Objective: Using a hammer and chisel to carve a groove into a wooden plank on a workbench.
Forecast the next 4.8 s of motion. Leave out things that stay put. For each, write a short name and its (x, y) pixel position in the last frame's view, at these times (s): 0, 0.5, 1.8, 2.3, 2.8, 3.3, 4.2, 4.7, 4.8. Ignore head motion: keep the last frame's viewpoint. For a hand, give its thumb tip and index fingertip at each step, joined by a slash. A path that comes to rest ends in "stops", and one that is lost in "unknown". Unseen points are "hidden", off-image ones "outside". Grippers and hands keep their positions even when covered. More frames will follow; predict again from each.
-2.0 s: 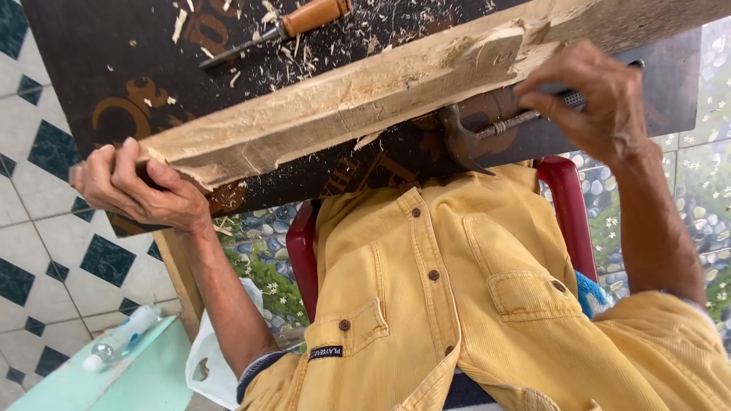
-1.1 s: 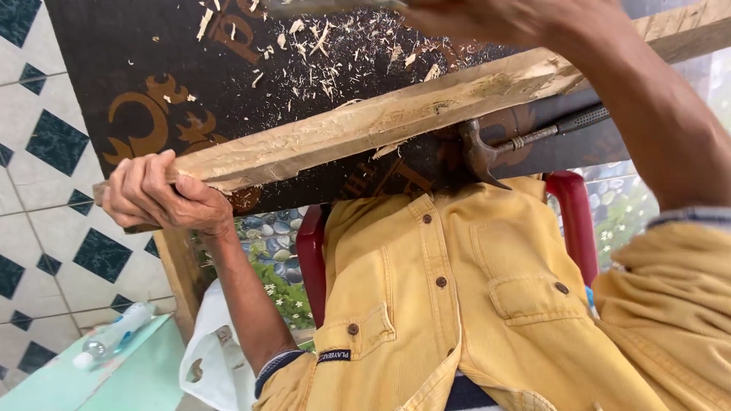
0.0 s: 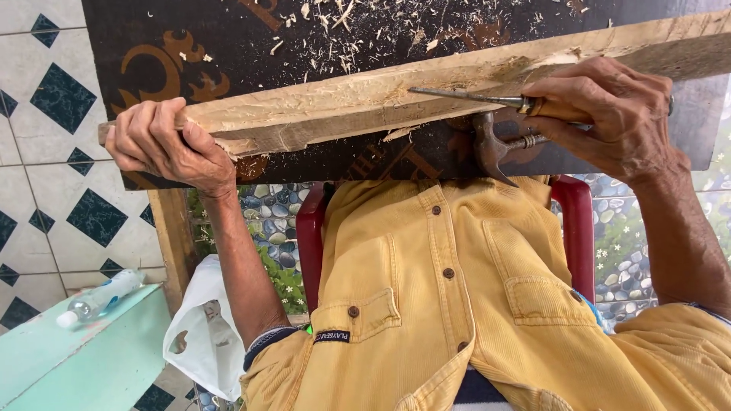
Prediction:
long carved wooden plank: (440, 88) (435, 90) (430, 83) (436, 79) (438, 82) (432, 87) (423, 85) stops
chisel with orange wooden handle: (523, 104) (513, 105) (506, 86) (517, 88) outside (457, 2) stops
left hand: (186, 128)/(180, 106) (187, 129)/(182, 106) (183, 116)/(182, 97) stops
right hand: (523, 115)/(528, 88) (530, 105)/(517, 101) (520, 99)/(503, 86) (533, 95)/(518, 83) outside (440, 14)/(433, 8) (388, 75)/(389, 73) (362, 82)/(371, 74) (366, 91)/(372, 63)

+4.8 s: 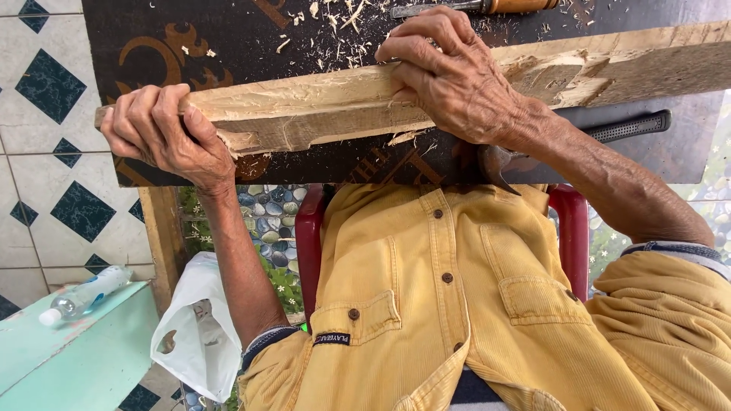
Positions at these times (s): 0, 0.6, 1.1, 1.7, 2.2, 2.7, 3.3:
right hand: (381, 94)/(389, 66) (386, 106)/(394, 82) (395, 79)/(398, 71) (399, 78)/(399, 81) (382, 80)/(386, 64) (395, 81)/(386, 86) (400, 30)/(395, 41)

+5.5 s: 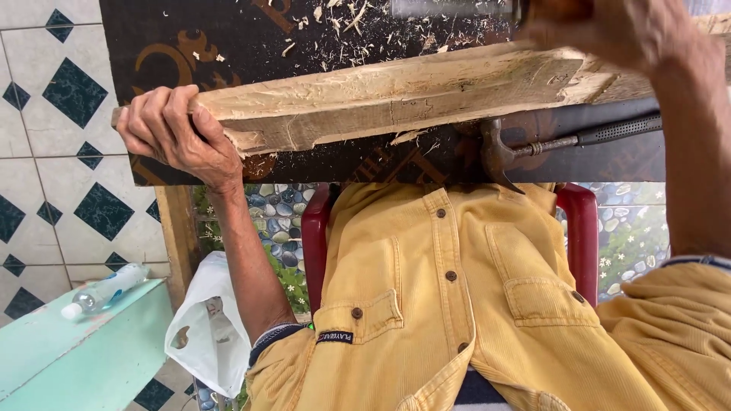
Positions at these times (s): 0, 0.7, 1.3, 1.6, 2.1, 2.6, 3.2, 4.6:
chisel with orange wooden handle: (516, 9) (505, 98) (505, 95) (503, 94) (511, 95) (499, 94) (494, 94) (480, 104)
right hand: (531, 51)/(528, 12) (508, 114)/(501, 77) (503, 112)/(498, 88) (505, 104)/(499, 84) (510, 105)/(505, 82) (504, 102)/(500, 81) (497, 102)/(494, 84) (484, 112)/(478, 93)

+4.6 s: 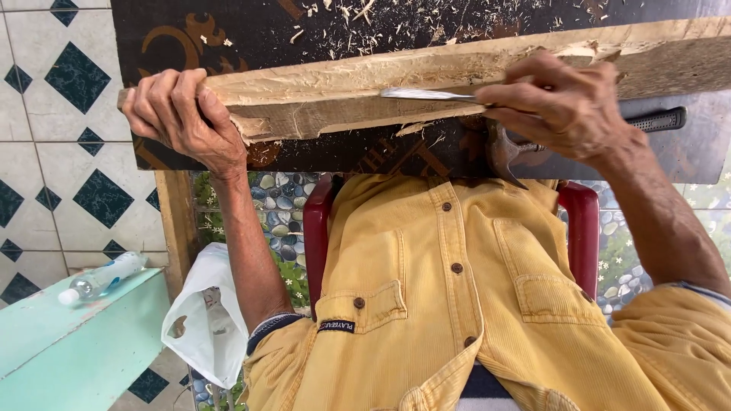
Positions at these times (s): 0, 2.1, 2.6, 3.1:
long carved wooden plank: (445, 81) (506, 81) (533, 35) (513, 43)
chisel with orange wooden handle: (487, 99) (670, 67) hidden hidden
left hand: (205, 95)/(202, 74) (284, 131)/(229, 95) (343, 96)/(294, 62) (338, 95)/(293, 54)
right hand: (490, 108)/(485, 88) (632, 82)/(690, 37) unknown

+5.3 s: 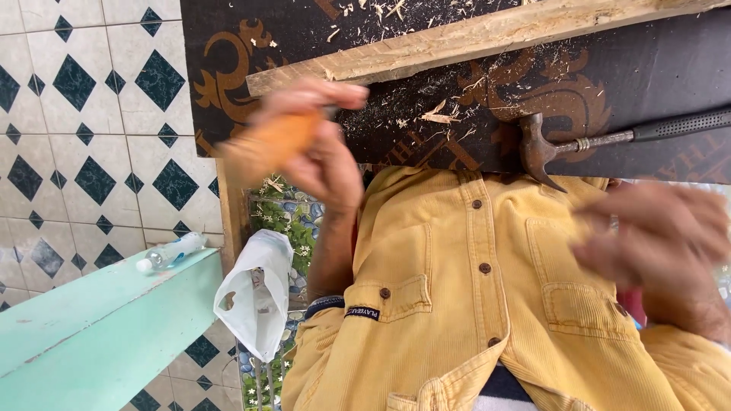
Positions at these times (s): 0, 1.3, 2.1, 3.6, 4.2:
long carved wooden plank: (520, 27) (520, 27) (520, 27) (520, 27) (595, 5)
chisel with orange wooden handle: (295, 128) (255, 87) (244, 98) (486, 143) (611, 113)
left hand: (331, 119)/(321, 103) (249, 105)/(216, 34) (216, 111)/(189, 51) (506, 156)/(511, 127) (468, 63)/(458, 16)
right hand: (577, 258)/(580, 217) (558, 127)/(557, 113) (560, 125)/(558, 112) (524, 153)/(535, 119) (634, 133)/(641, 108)

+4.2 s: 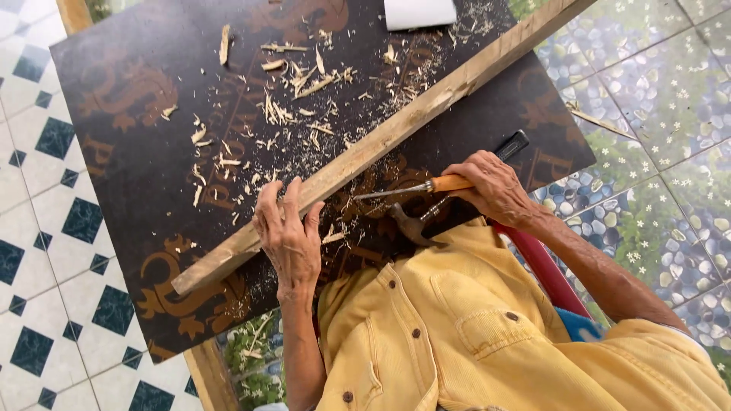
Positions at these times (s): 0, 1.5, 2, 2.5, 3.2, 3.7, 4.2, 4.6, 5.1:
long carved wooden plank: (409, 120) (400, 103) (375, 125) (374, 135) (374, 152) (372, 163) (387, 166) (394, 168) (394, 175)
chisel with orange wooden handle: (432, 185) (448, 155) (444, 158) (442, 157) (442, 157) (432, 162) stops
left hand: (321, 201)/(299, 180) (307, 162)/(285, 176) (282, 175)/(267, 187) (360, 203)/(320, 150) (344, 215)/(307, 175) (318, 220)/(289, 186) (286, 192)/(282, 189) (256, 219)/(249, 212) (227, 232)/(229, 228)
right hand: (451, 190)/(446, 174) (462, 174)/(466, 155) (459, 174)/(462, 157) (457, 170)/(461, 154) (455, 170)/(461, 154) (444, 173)/(450, 157) (444, 165)/(452, 150) (438, 166)/(441, 155) (435, 170)/(444, 155)

